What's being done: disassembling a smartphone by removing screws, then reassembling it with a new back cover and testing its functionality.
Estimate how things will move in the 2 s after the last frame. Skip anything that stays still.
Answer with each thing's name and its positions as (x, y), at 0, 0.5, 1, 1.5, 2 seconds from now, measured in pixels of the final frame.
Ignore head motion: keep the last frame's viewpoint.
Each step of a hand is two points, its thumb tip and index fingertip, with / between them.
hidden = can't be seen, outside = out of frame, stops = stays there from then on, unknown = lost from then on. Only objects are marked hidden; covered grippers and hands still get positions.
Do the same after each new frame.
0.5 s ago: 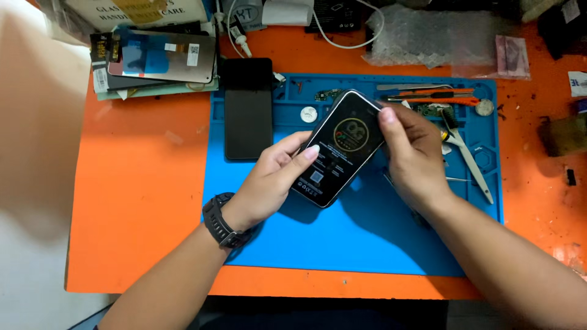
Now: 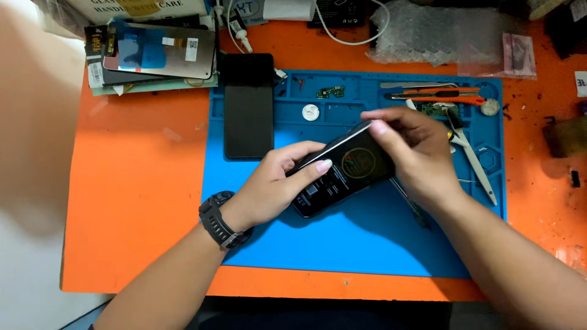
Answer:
black smartphone with printed screen protector: (341, 169) (324, 130) (320, 131) stops
left hand: (329, 165)/(343, 151) (306, 143)/(313, 121) (330, 186)/(288, 104) (333, 189)/(294, 111) (330, 189)/(297, 113)
right hand: (372, 124)/(365, 114) (354, 147)/(358, 107) (343, 153)/(350, 106) (343, 156)/(346, 118) (339, 160)/(342, 125)

